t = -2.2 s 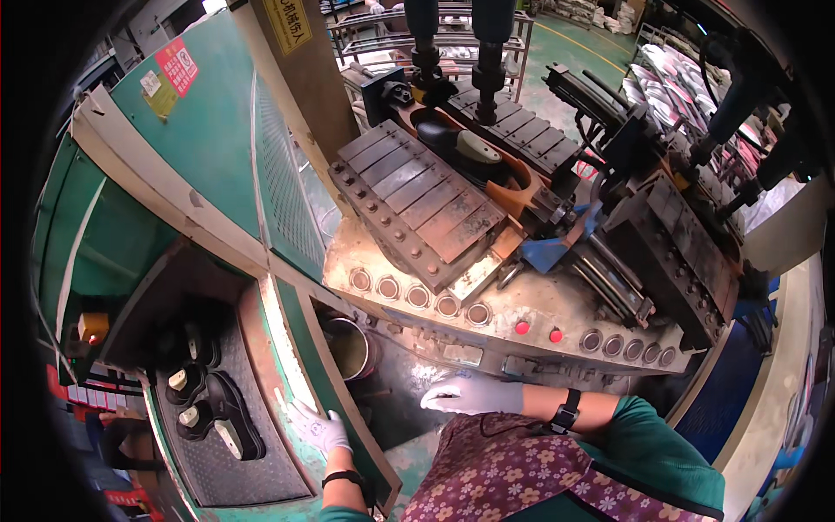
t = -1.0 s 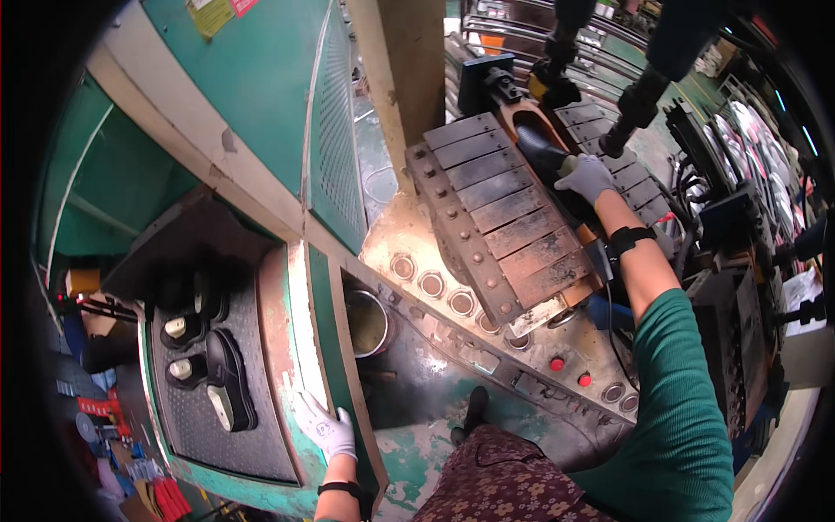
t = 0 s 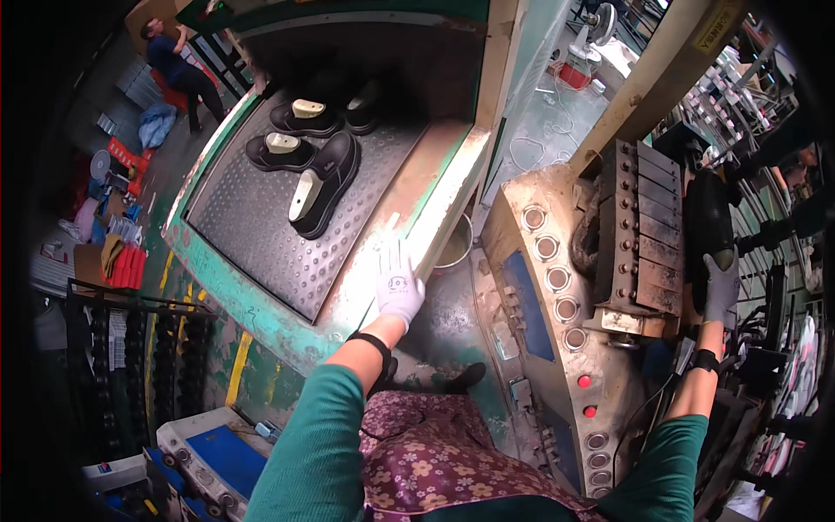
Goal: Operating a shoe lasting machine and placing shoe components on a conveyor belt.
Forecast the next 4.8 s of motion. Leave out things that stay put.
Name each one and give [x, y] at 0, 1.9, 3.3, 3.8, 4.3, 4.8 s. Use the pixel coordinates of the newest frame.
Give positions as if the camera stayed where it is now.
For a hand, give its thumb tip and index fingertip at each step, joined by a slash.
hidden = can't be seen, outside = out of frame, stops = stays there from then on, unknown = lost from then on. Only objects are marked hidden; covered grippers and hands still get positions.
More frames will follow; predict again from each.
black shoe on a last: [711, 224] hidden hidden hidden [265, 182] [265, 182]
black shoe on a last: hidden hidden outside [398, 516] [597, 431] [719, 295]
left hand: [417, 282]/[402, 243] [410, 473]/[415, 481] outside [377, 485]/[411, 495] [463, 249]/[473, 224] [414, 249]/[424, 228]
right hand: [708, 256]/[734, 246] [319, 520]/outside [304, 519]/[294, 521] outside/[413, 506] [567, 486]/[582, 454] [725, 311]/[725, 308]

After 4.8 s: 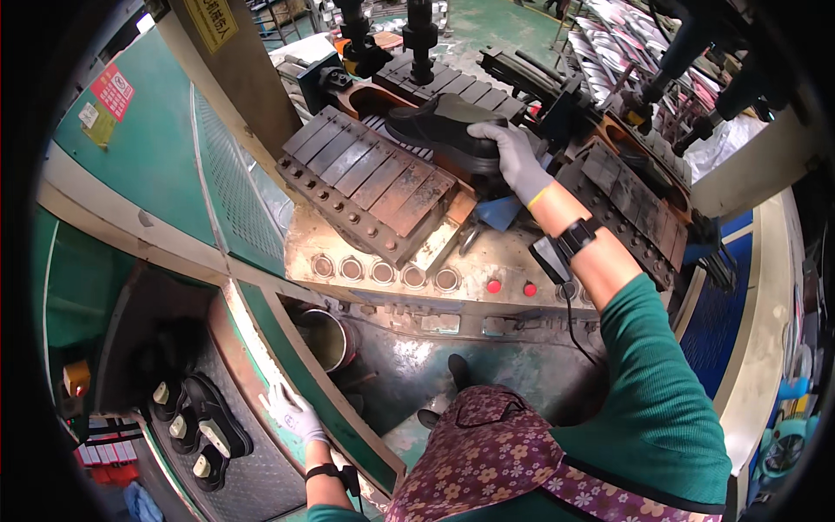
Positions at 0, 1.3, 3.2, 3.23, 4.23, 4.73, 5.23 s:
black shoe on a last: [450, 133] [404, 118] [418, 88] stops
black shoe on a last: [646, 167] [646, 167] [646, 167] [646, 167] [646, 167] [646, 167] [619, 155]
left hand: [291, 396]/[278, 381] [290, 394]/[276, 383] [340, 382]/[326, 366] [363, 380]/[352, 364] [564, 420]/[566, 415] [439, 397]/[438, 393] [447, 465]/[438, 464]
right hand: [475, 130]/[477, 125] [423, 140]/[428, 128] [553, 419]/[554, 427] [555, 423]/[554, 431] [599, 429]/[599, 422] [652, 184]/[665, 170] [626, 179]/[633, 156]

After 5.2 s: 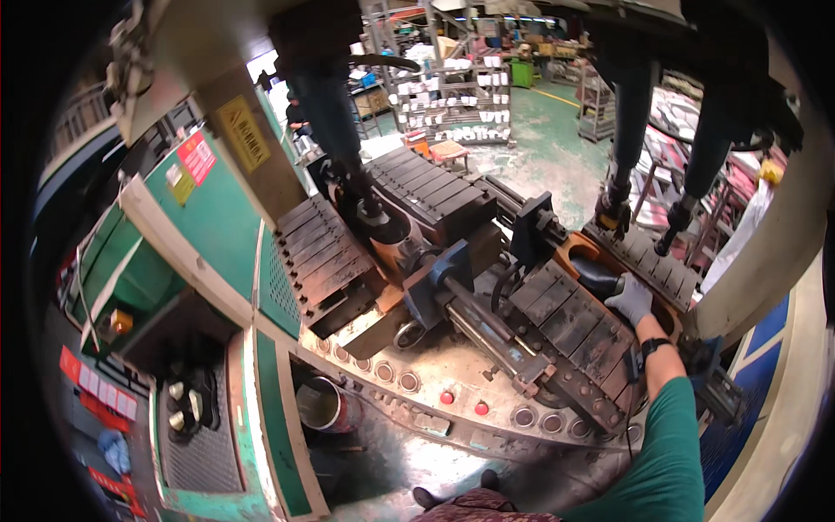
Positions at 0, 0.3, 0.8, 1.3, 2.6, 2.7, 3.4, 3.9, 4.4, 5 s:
black shoe on a last: [603, 278] [614, 276] [560, 333] [230, 456] [187, 447] [188, 445] stops
left hand: outside [366, 515]/[365, 510] [407, 457]/[408, 397] [200, 458]/[212, 444] [197, 434]/[188, 448] [199, 435]/[188, 448] [255, 446]/[248, 430] [305, 480]/[305, 467] outside outside
right hand: [609, 304]/[625, 277] [626, 302]/[643, 274] [577, 391]/[604, 334] [266, 499]/[254, 469] outside/[433, 517] outside/[438, 517] outside outside outside outside

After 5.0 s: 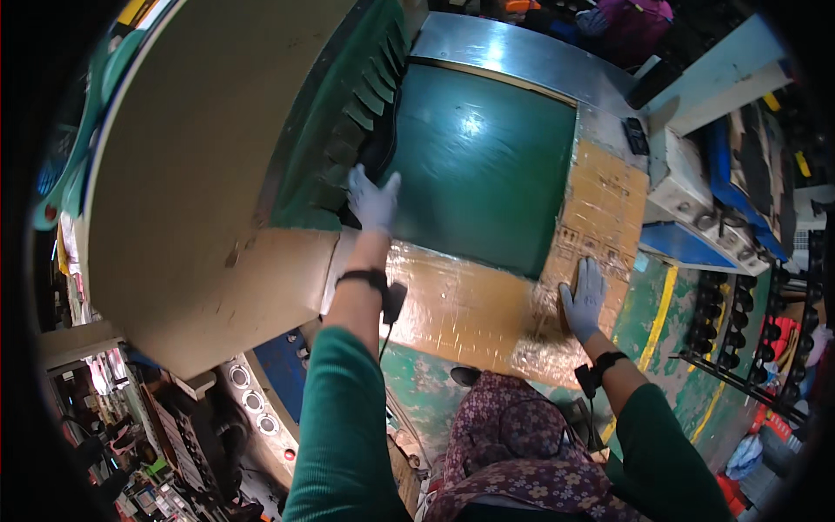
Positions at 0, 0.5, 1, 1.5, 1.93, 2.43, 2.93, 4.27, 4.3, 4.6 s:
black shoe on a last: [374, 157] [391, 145] [452, 319] [313, 500] [153, 448] [158, 427] [172, 416] [163, 456] stops
left hand: [397, 175]/[357, 163] [400, 136]/[373, 148] [442, 375]/[416, 324] outside outside [380, 521]/[382, 521] [388, 492]/[390, 491] outside outside outside
right hand: [564, 287]/[584, 261] [562, 291]/[584, 265] [518, 321]/[506, 254] [308, 465]/[295, 450] [141, 429]/[134, 418] [145, 414]/[140, 404] [168, 395]/[158, 392] [286, 387]/[304, 364] [285, 384]/[304, 361] [296, 383]/[317, 364]

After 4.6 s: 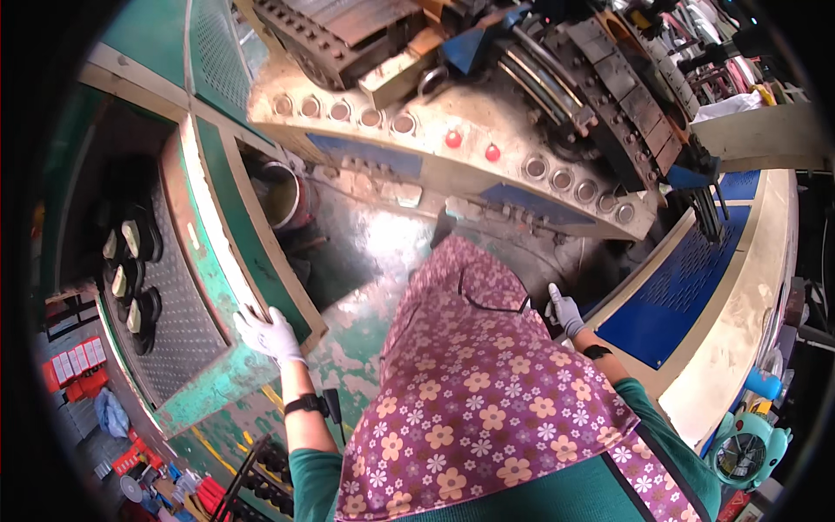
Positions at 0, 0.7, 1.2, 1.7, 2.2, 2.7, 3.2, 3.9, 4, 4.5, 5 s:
black shoe on a last: outside outside outside outside outside [188, 191] [157, 370] [149, 371] [149, 352] stops
black shoe on a last: [142, 316] [142, 316] [142, 316] [142, 316] [142, 316] [142, 316] [142, 316] [142, 316] [142, 316] [152, 304] [149, 298]
left hand: [269, 312]/[242, 307] [236, 247]/[198, 250] [240, 252]/[201, 253] [239, 243]/[199, 241] [238, 237]/[204, 246] [202, 245]/[210, 230] [155, 368]/[165, 345] [153, 373]/[162, 382] [155, 355]/[159, 366] [143, 320]/[148, 327] [144, 359]/[143, 373]
right hand: [553, 283]/[549, 316] [410, 53]/[411, 65] outside outside outside [216, 206]/[200, 152] [211, 356]/[183, 340] [383, 316]/[384, 291] [414, 321]/[416, 299] [472, 354]/[477, 345] [451, 315]/[457, 303]

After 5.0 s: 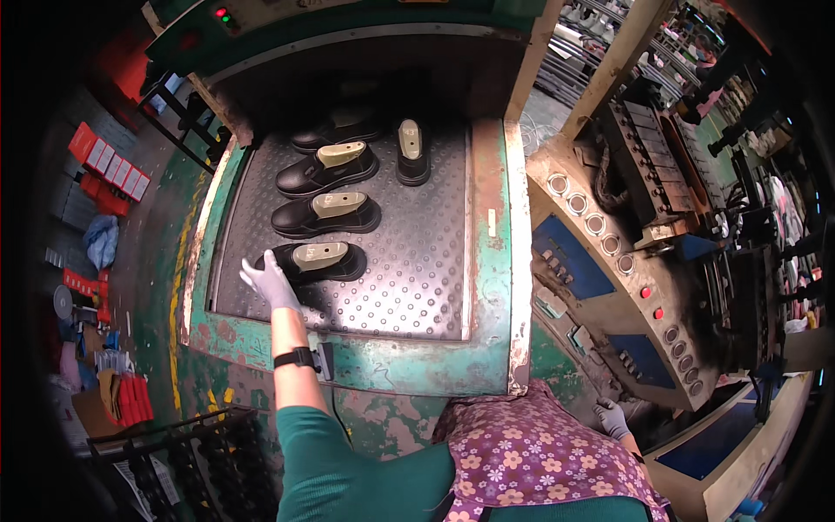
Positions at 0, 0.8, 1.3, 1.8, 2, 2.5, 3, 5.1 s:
black shoe on a last: hidden hidden outside outside outside outside outside [688, 163]
left hand: [267, 250]/[242, 261] [329, 256]/[320, 265] [504, 344]/[518, 320] [571, 390]/[566, 383] [587, 492]/[593, 490] outside outside [495, 242]/[489, 228]
right hand: [593, 407]/[596, 401] [573, 431]/[577, 425] [544, 473]/[543, 471] outside outside outside outside [695, 167]/[697, 167]

